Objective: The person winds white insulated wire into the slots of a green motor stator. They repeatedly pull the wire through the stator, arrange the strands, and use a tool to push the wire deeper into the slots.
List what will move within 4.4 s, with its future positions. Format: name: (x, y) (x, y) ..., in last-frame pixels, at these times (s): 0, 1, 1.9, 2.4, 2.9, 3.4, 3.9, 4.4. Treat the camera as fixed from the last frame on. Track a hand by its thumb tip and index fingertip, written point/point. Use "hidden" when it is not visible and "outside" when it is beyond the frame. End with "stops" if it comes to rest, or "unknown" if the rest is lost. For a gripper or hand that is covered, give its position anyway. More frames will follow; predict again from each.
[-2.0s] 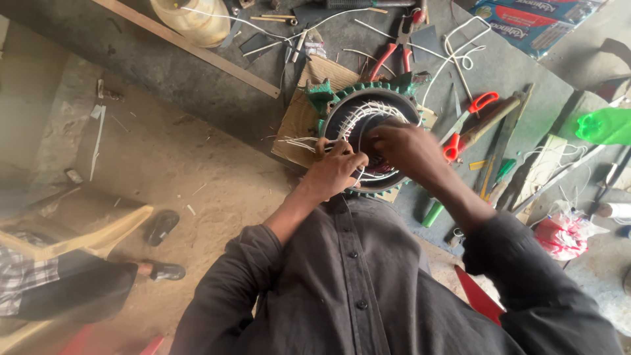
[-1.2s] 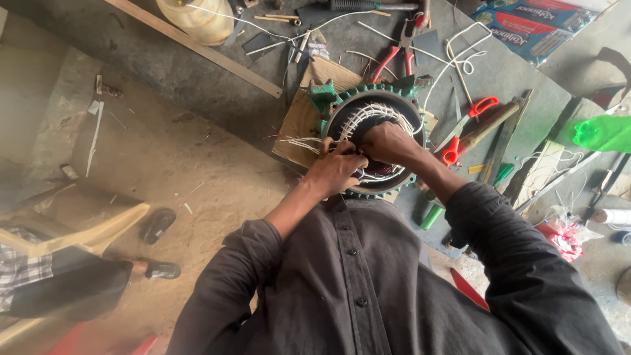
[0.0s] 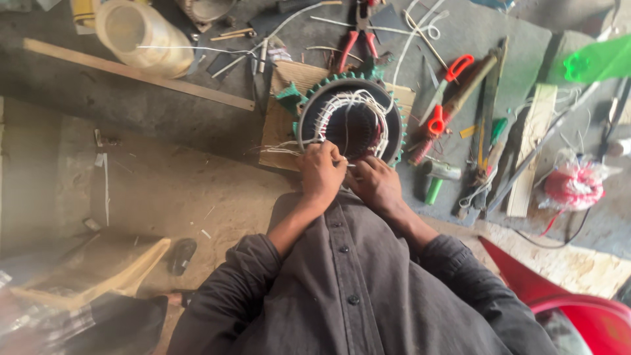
left hand: (344, 160)/(335, 158) (338, 172)/(345, 170) (345, 169)/(339, 154) (345, 170)/(350, 159) (345, 170)/(350, 160) (346, 167)/(355, 159) (349, 168)/(354, 159) (348, 167)/(352, 163)
right hand: (347, 176)/(356, 174) (351, 177)/(348, 172) (348, 157)/(352, 155) (356, 169)/(359, 168) (349, 145)/(354, 145) (366, 160)/(369, 163) (353, 123)/(345, 132) (367, 118)/(372, 134)

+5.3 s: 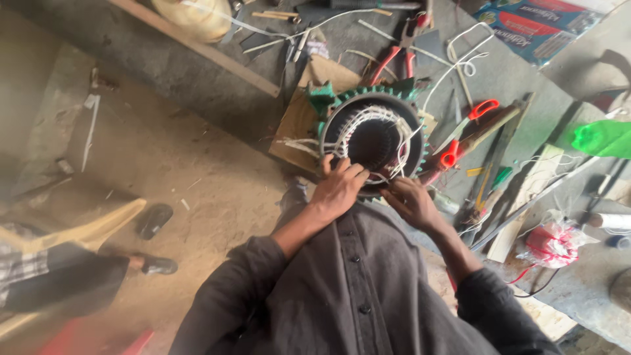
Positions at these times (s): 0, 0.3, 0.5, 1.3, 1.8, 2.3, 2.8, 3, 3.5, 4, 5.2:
long white lacing cord: (436, 87) (451, 64) (445, 66) (451, 67) (279, 255) (199, 221) (227, 169) (251, 154) (266, 173) (269, 204) (360, 181)
left hand: (360, 183)/(368, 173) (347, 163)/(314, 134) (337, 107)/(293, 81) (382, 86)/(368, 45) (211, 342)/(229, 337) (45, 233)/(60, 246) (140, 169)/(149, 171) (163, 169)/(169, 173) (142, 186)/(152, 199) (181, 204)/(187, 208) (341, 174)/(348, 206)
right hand: (386, 188)/(399, 195) (414, 140)/(420, 150) (412, 140)/(411, 147) (405, 177)/(417, 190) outside (423, 303)/(408, 284) (385, 213)/(383, 208) (370, 205)/(368, 201) (348, 204)/(350, 198) (358, 200)/(356, 198) (344, 207)/(350, 197)

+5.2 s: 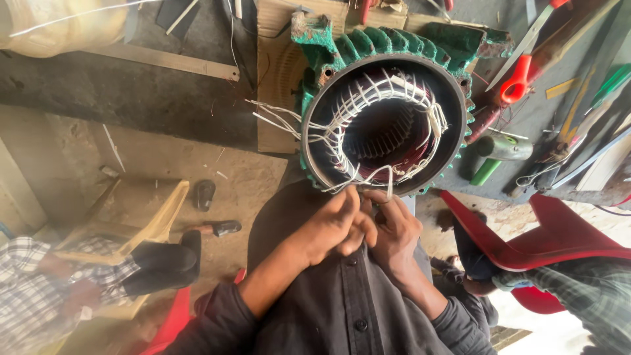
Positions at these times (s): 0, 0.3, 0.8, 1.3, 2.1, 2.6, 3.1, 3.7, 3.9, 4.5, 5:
green motor stator: (385, 120) (384, 120) (384, 123) (384, 123) (377, 123) (386, 117) (377, 136) (388, 118) (390, 118) (390, 116) (387, 120)
long white lacing cord: (377, 172) (380, 186) (386, 179) (392, 182) (332, 189) (445, 70) (517, 85) (422, 90) (474, 90) (539, 29) (475, 102)
left hand: (344, 188)/(369, 203) (346, 173)/(369, 204) (321, 160)/(378, 188) (310, 159)/(355, 191) (373, 250)/(360, 201) (400, 196)/(393, 194) (375, 225)/(366, 218) (384, 175)/(377, 161) (372, 183)/(376, 155) (363, 157)/(375, 138) (367, 154)/(382, 142)
right hand: (364, 205)/(369, 191) (365, 212)/(366, 194) (372, 204)/(376, 190) (406, 197)/(398, 184) (432, 87)/(433, 61) (387, 138)/(366, 115) outside (476, 29)/(460, 26) (542, 22)/outside (413, 147)/(429, 153) (395, 168)/(390, 171)

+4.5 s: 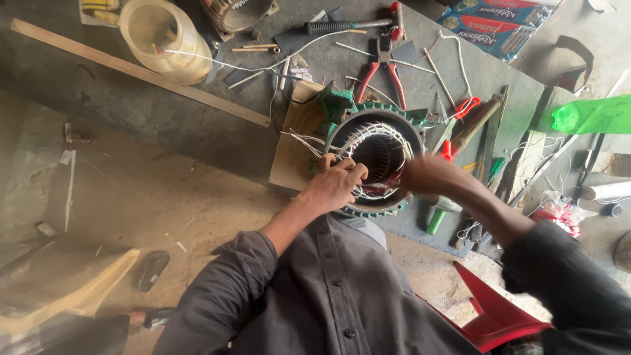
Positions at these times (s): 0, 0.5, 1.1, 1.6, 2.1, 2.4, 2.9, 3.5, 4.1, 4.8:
long white lacing cord: (454, 113) (428, 146) (430, 147) (386, 127) (349, 106) (364, 90) (357, 97) (345, 99) (294, 119) (282, 118)
left hand: (351, 194)/(363, 175) (357, 187)/(370, 175) (364, 69)/(359, 75) (291, 1)/(286, 25) unknown
right hand: (390, 181)/(400, 190) (381, 191)/(375, 198) (549, 298)/(542, 288) (535, 341)/(533, 336) (415, 253)/(412, 245) (401, 233)/(397, 231) (383, 209)/(381, 210) (372, 223)/(373, 215) (369, 221)/(372, 212) (373, 216)/(375, 204)

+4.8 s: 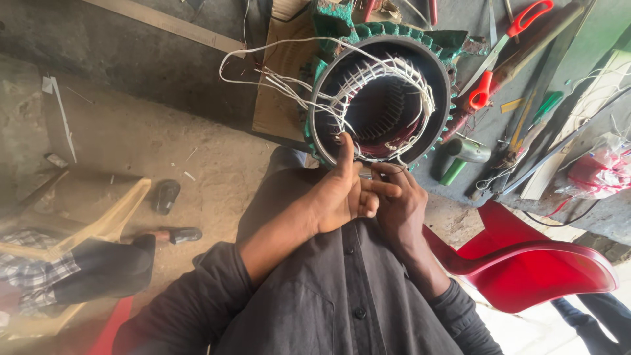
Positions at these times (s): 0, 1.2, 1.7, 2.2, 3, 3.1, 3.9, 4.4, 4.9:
long white lacing cord: (256, 49) (259, 50) (256, 51) (262, 49) (275, 47) (270, 50) (278, 56) (296, 98) (442, 68)
left hand: (337, 136)/(382, 166) (318, 141)/(375, 162) (320, 138)/(371, 164) (393, 180)/(381, 163) (410, 138)/(428, 164) (423, 107)/(452, 139) (413, 231)/(415, 196) (255, 97)/(266, 72) (397, 225)/(412, 219)
right hand: (374, 178)/(377, 164) (378, 184)/(384, 171) (383, 185)/(389, 172) (374, 187)/(375, 161) (383, 200)/(379, 186) (383, 198)/(394, 172) (450, 41)/(455, 21) (381, 128)/(376, 121) outside

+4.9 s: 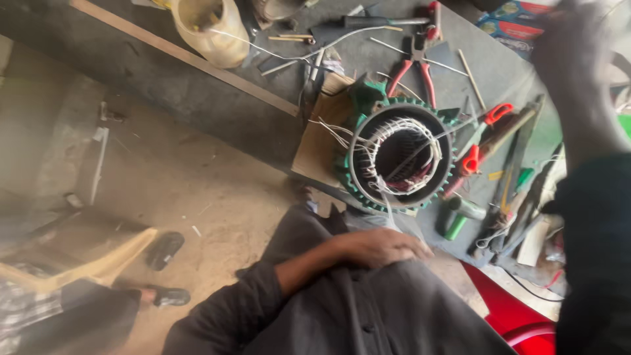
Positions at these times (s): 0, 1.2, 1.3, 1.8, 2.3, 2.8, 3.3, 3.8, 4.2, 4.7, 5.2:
long white lacing cord: (444, 133) (441, 101) (442, 101) (433, 113) (450, 251) (455, 108) (392, 154) (398, 159) (404, 144) (397, 124) (363, 116)
left hand: (416, 252)/(427, 250) (388, 210)/(386, 187) (388, 208)/(386, 186) (387, 195)/(385, 186) (406, 251)/(406, 242) outside/(355, 29) unknown
right hand: (526, 21)/(518, 27) (396, 167)/(409, 159) (407, 159)/(412, 159) (422, 183)/(410, 191) (503, 287)/(504, 272) (582, 313)/(583, 302) (440, 253)/(434, 247) (425, 215)/(418, 216) (414, 209)/(410, 209) (398, 219)/(399, 211) (396, 219)/(397, 208)

